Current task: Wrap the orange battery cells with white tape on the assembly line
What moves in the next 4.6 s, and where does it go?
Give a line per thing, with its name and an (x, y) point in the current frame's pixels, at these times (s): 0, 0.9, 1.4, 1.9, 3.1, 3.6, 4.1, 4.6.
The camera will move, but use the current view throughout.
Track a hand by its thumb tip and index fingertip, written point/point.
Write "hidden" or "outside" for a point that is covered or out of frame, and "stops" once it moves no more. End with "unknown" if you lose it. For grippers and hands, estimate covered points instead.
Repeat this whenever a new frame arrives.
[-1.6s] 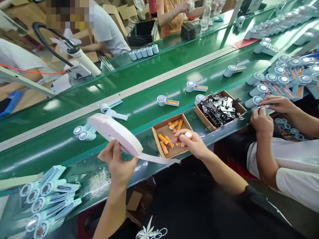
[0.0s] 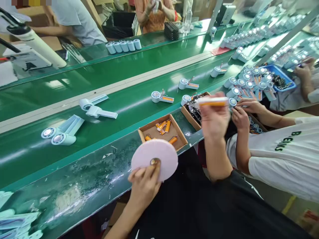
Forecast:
white tape roll: (155, 161) hidden hidden (103, 165) stops
orange battery cell: (213, 102) (206, 115) (153, 102) (151, 97) hidden (155, 99) (157, 94) (159, 88)
light blue fan housing: (101, 113) (138, 105) (142, 102) (147, 99) (149, 97) (152, 98) (154, 98) (156, 91)
left hand: (155, 173)/(155, 159) (129, 107)/(133, 105) unknown
right hand: (203, 108)/(211, 96) (197, 116)/(198, 105) (151, 110)/(149, 96) (149, 100)/(148, 95) (151, 105)/(152, 104) (154, 106)/(154, 104) unknown

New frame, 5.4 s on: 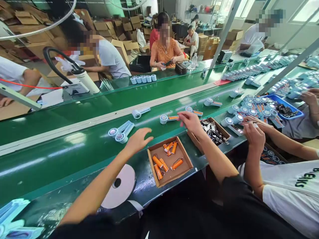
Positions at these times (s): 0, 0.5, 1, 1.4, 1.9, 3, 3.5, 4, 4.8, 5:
white tape roll: (118, 185) (116, 179) (117, 173) (136, 173) (143, 175) (147, 170) (114, 184) stops
orange battery cell: hidden hidden (174, 166) (169, 156) (166, 161) (180, 136) (190, 148) (177, 136) (160, 131) (165, 128)
light blue fan housing: (125, 134) (125, 134) (125, 134) (125, 134) (125, 134) (125, 134) (125, 134) (155, 135) (157, 132) (158, 130)
left hand: (152, 140)/(152, 134) (127, 197)/(119, 180) (131, 189)/(120, 176) (141, 191)/(139, 177) (144, 194)/(145, 179) (162, 185)/(154, 172) (138, 155)/(138, 150) (154, 138)/(153, 136) (155, 127)/(156, 127) (157, 127)/(158, 127)
right hand: (179, 116)/(175, 118) (158, 182)/(154, 174) (170, 173)/(166, 168) (171, 161)/(169, 155) (170, 169)/(167, 172) (182, 136)/(181, 133) (188, 152)/(196, 147) (177, 138)/(181, 131) (161, 135)/(158, 130) (160, 135)/(159, 132)

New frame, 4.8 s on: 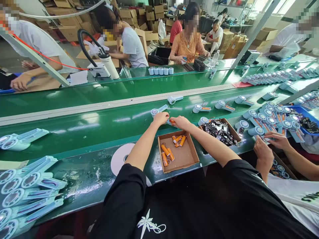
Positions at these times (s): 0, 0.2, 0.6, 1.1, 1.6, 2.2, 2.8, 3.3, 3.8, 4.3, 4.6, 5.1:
white tape roll: (126, 160) (126, 160) (126, 160) (126, 160) (129, 164) (135, 157) (131, 154) (134, 150) (141, 152) (146, 155) (148, 156) (149, 155)
orange battery cell: (172, 121) (177, 120) (185, 118) (196, 115) stops
light blue fan housing: (169, 121) (169, 121) (180, 111) (191, 112) stops
light blue fan housing: (159, 110) (159, 110) (162, 107) (96, 150) (87, 164) stops
light blue fan housing: (174, 100) (174, 100) (174, 100) (167, 99) (98, 160) (102, 152) stops
left hand: (168, 117)/(168, 118) (169, 117)/(170, 118) (164, 112)/(163, 107) (106, 153)/(100, 148) (133, 179)/(128, 162) (138, 174)/(134, 162) (140, 168)/(132, 158) (142, 165)/(133, 153) (144, 167)/(142, 155) (147, 170)/(148, 158) (147, 171)/(152, 159) (145, 170)/(153, 158)
right hand: (172, 125)/(170, 120) (171, 126)/(170, 122) (181, 114)/(181, 112) (168, 102)/(172, 100) (108, 158)/(98, 161) (150, 146)/(148, 139) (163, 177)/(159, 169) (164, 151)/(169, 148) (176, 155)/(172, 153) (180, 159)/(177, 148) (172, 163)/(173, 142) (173, 157)/(168, 144)

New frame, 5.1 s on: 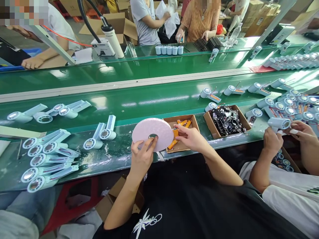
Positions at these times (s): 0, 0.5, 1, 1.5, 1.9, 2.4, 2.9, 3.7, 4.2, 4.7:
white tape roll: (153, 135) (158, 142) (144, 143) (144, 143) (144, 143) (144, 143) (135, 149) (147, 132) (151, 135) (153, 133)
orange battery cell: (175, 133) (181, 127) (186, 126) (173, 99) (158, 102) (161, 103) (169, 103) stops
orange battery cell: hidden hidden (173, 144) (173, 144) (173, 144) (173, 144) (173, 144) (171, 146) (175, 133) (181, 126)
light blue fan housing: (108, 130) (108, 130) (110, 129) (150, 108) (154, 108) (157, 106) (163, 102) stops
left hand: (149, 149)/(157, 138) (171, 159)/(166, 145) (122, 137)/(117, 131) (146, 114)/(149, 113) (155, 104)/(153, 104) (157, 100)/(156, 100) (139, 161)/(139, 148) (151, 146)/(146, 134) (147, 149)/(154, 137) (159, 146)/(157, 135)
right hand: (177, 139)/(172, 126) (188, 123)/(193, 117) (195, 124)/(202, 120) (173, 104)/(175, 94) (158, 105)/(156, 101) (157, 112)/(155, 110) (196, 131)/(192, 131) (173, 146)/(170, 145) (175, 135)/(171, 125) (174, 130)/(178, 118)

